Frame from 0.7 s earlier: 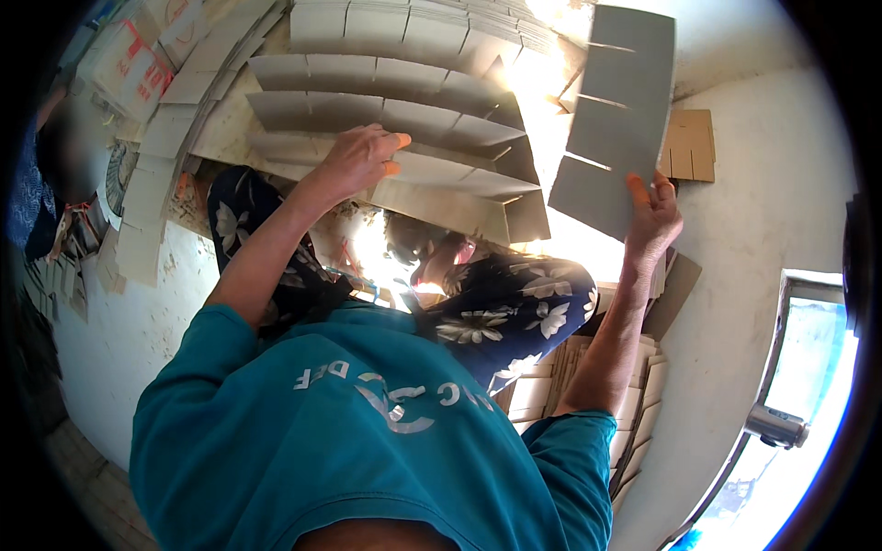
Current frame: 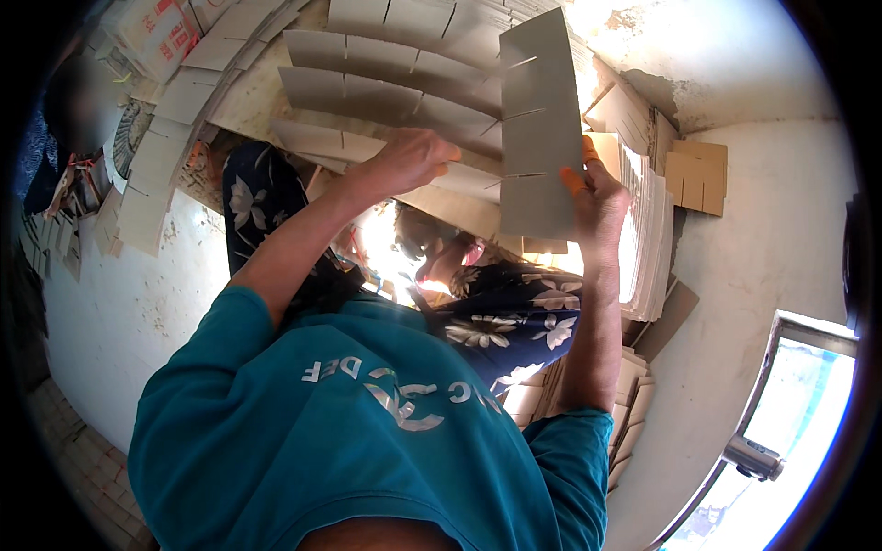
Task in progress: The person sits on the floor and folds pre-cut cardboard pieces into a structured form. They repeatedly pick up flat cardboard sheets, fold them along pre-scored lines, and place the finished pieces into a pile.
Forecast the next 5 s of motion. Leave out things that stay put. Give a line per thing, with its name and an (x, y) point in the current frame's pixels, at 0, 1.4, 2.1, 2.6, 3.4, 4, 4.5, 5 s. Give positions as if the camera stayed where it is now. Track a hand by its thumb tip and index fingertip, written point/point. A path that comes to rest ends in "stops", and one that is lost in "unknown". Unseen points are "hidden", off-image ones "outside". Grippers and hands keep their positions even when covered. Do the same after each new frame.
slotted cardboard strip: (540, 127) (497, 131) stops
slotted cardboard strip: hidden hidden (639, 138) (464, 100) (429, 107) (423, 125) stops
slotted cardboard strip: hidden hidden hidden hidden hidden hidden (602, 206) (614, 111)
left hand: (444, 169)/(455, 156) (437, 168)/(447, 142) (390, 155)/(400, 127) (393, 150)/(396, 140) (397, 142)/(403, 135) (388, 146)/(400, 129) (367, 142)/(378, 108) (331, 130)/(337, 98)
right hand: (572, 175)/(587, 142) (622, 211)/(638, 200) (641, 199)/(675, 178) (498, 150)/(516, 101) (457, 144)/(454, 121) (488, 165)/(495, 138) (594, 252)/(612, 253) (619, 175)/(659, 145)

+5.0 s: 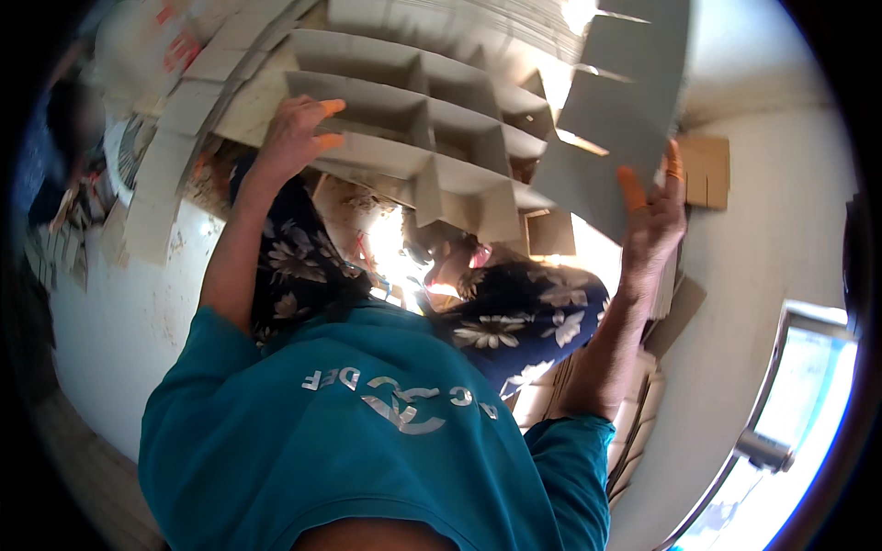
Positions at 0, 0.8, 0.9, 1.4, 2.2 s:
slotted cardboard strip: (617, 110) (372, 75) (371, 76) (361, 83) (365, 108)
left hand: (337, 137)/(342, 105) (340, 128)/(341, 118) (341, 129)/(342, 120) (345, 129)/(344, 123) (346, 139)/(349, 119)
right hand: (624, 174)/(663, 143) (404, 101)/(408, 66) (401, 101)/(407, 69) (388, 111)/(390, 81) (368, 147)/(379, 121)

